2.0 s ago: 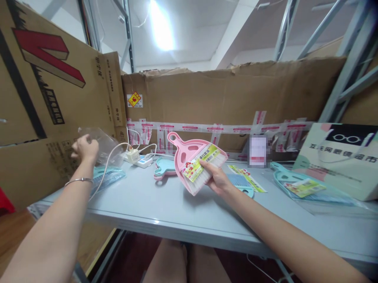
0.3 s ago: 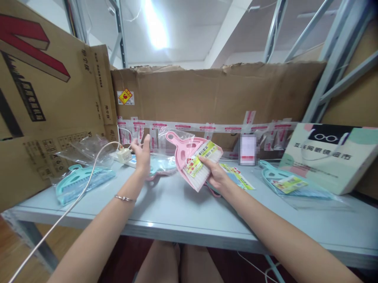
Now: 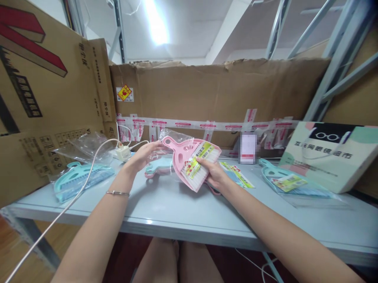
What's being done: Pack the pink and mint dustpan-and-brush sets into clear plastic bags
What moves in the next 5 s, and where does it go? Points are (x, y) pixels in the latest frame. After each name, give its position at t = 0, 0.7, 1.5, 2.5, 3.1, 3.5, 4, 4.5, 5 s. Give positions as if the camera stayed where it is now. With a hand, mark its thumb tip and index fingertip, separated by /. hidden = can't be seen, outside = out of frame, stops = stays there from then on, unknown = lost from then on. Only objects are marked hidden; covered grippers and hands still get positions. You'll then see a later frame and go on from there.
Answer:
pink dustpan and brush set: (193, 161) (195, 157) (193, 157) (192, 153) (190, 148) (189, 149) (186, 151) (190, 150) (188, 147)
clear plastic bag: (171, 146) (183, 136) (182, 141) (191, 150) (190, 145) (189, 151) (186, 153) (190, 152) (188, 150)
left hand: (162, 141)/(165, 145) (160, 120)/(144, 111) (187, 158)/(187, 156) (186, 167)/(185, 156) (174, 151)/(172, 160) (180, 157)/(177, 155) (176, 154)/(172, 156) (188, 167)/(185, 161) (163, 146)/(159, 144)
right hand: (196, 158)/(197, 155) (197, 156)/(197, 154) (194, 155)/(195, 155) (204, 153)/(207, 154) (196, 160)/(199, 151) (195, 158)/(197, 157) (197, 158)/(197, 156) (200, 157)/(202, 157) (202, 153)/(205, 156)

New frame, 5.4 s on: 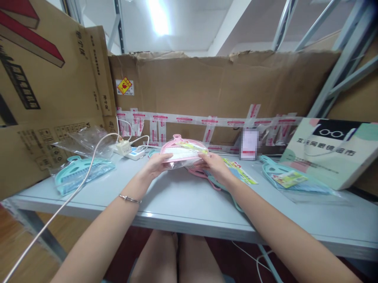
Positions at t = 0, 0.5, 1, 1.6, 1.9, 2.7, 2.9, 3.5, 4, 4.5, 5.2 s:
pink dustpan and brush set: (184, 149) (182, 150) (180, 149) (184, 152) (184, 150) (191, 144) (193, 142) (190, 138) (189, 138) (186, 149) (188, 148)
clear plastic bag: (184, 153) (181, 155) (181, 155) (185, 159) (184, 156) (191, 151) (193, 149) (190, 142) (190, 142) (186, 152) (188, 151)
left hand: (176, 154)/(176, 153) (176, 155)/(176, 153) (170, 154)/(171, 147) (176, 156)/(177, 155) (172, 154)/(174, 150) (184, 171)/(185, 150) (187, 181)/(188, 151) (181, 153)/(178, 154) (177, 149)/(168, 135) (176, 166)/(174, 160) (179, 164)/(178, 156)
right hand: (195, 153)/(197, 155) (185, 174)/(181, 168) (196, 156)/(205, 161) (201, 152)/(207, 147) (205, 162)/(200, 142) (214, 144)/(220, 147) (216, 144)/(223, 146) (213, 144)/(217, 149) (211, 145)/(220, 140) (201, 160)/(202, 150) (200, 153)/(205, 148)

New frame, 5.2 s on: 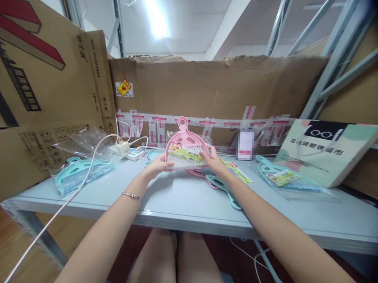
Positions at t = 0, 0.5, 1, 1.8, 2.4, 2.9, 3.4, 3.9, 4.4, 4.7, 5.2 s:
pink dustpan and brush set: (186, 148) (217, 138) (296, 172) (269, 170) stops
clear plastic bag: (186, 151) (217, 140) (298, 176) (277, 175) stops
mint dustpan: (153, 156) (153, 156) (167, 158) (163, 157) (159, 152) (179, 143) (187, 160) (182, 161) (178, 160) stops
mint hand brush: (218, 182) (218, 182) (218, 182) (218, 182) (218, 182) (218, 182) (218, 182) (218, 182) (216, 179) (225, 159) (181, 159)
left hand: (178, 164)/(177, 157) (176, 150)/(175, 154) (167, 145)/(170, 151) (157, 168)/(151, 162) (152, 142)/(146, 142) (169, 115)/(174, 113) (190, 146)/(193, 143) (183, 149)/(186, 148) stops
right hand: (198, 153)/(203, 148) (233, 137)/(235, 138) (310, 171)/(322, 176) (335, 167)/(340, 172) (361, 168)/(354, 168) (266, 129)/(260, 129) (196, 157)/(194, 155) (217, 165)/(221, 161) (241, 189)/(233, 188) (242, 149)/(243, 152) (194, 148)/(193, 152)

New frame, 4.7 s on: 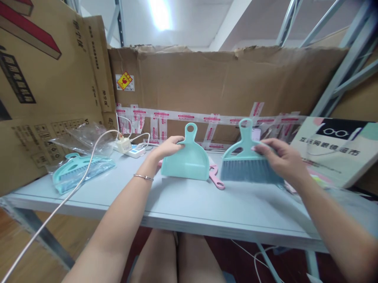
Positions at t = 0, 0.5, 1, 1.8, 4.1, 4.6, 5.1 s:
mint hand brush: (249, 160) (190, 158) (190, 160) stops
right hand: (254, 147)/(254, 151) (200, 145)/(199, 149) (200, 149)/(202, 147) (194, 149)/(191, 153) (196, 151)/(190, 152) (195, 151)/(190, 150) (196, 150)/(191, 154)

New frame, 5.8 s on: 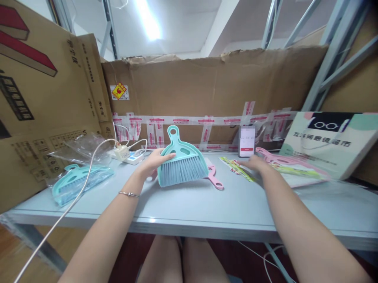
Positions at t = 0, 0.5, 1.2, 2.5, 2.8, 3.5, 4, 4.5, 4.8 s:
mint dustpan: (181, 158) (180, 157) (180, 157) (183, 145) (184, 144) (214, 130) (194, 151) (190, 153) (191, 155)
mint hand brush: (181, 163) (181, 162) (181, 164) (186, 149) (187, 147) (217, 134) (198, 153) (194, 155) (195, 158)
yellow-green label card: (237, 168) (243, 165) (182, 166) (184, 145) (188, 143) (220, 126) (200, 147) (198, 150) (199, 151)
clear plastic bag: (87, 149) (87, 149) (87, 149) (87, 149) (88, 147) (152, 139) (151, 130) (168, 128) (178, 136)
left hand: (178, 155)/(176, 156) (177, 156)/(176, 154) (177, 157)/(174, 156) (129, 128)/(130, 132) (86, 142)/(79, 143) (135, 128)/(132, 112) (135, 130)/(138, 130) (144, 134)/(156, 130) (175, 142)/(180, 145)
right hand: (232, 151)/(242, 154) (237, 160)/(247, 160) (185, 165)/(188, 167) (187, 147)/(189, 143) (187, 145)/(191, 142) (219, 132)/(220, 127) (202, 149)/(201, 145) (196, 152)/(195, 150) (197, 153)/(199, 151)

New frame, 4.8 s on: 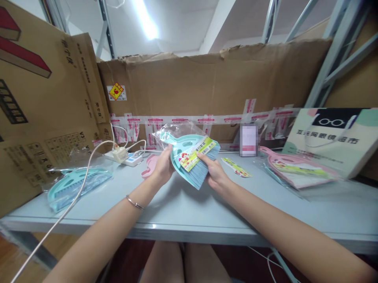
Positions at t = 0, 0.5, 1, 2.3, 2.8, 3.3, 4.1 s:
mint dustpan: (191, 156) (194, 153) (187, 160) (177, 157) (180, 156) (181, 152) (185, 147)
mint hand brush: (194, 159) (196, 157) (189, 163) (177, 161) (180, 159) (181, 155) (185, 150)
yellow-green label card: (197, 153) (198, 154) (190, 162) (177, 159) (179, 157) (179, 154) (184, 152)
clear plastic bag: (175, 137) (181, 143) (180, 147) (173, 149) (179, 156) (181, 160) (185, 155)
left hand: (173, 143)/(179, 146) (192, 161)/(188, 148) (184, 166)/(181, 160) (164, 157)/(163, 156) (174, 165)/(173, 157) (167, 156)/(167, 160) (184, 174)/(168, 143)
right hand: (196, 154)/(198, 152) (197, 155)/(200, 154) (193, 157)/(193, 156) (192, 168)/(190, 157) (194, 160)/(194, 160) (196, 156)/(198, 162) (203, 151)/(209, 157)

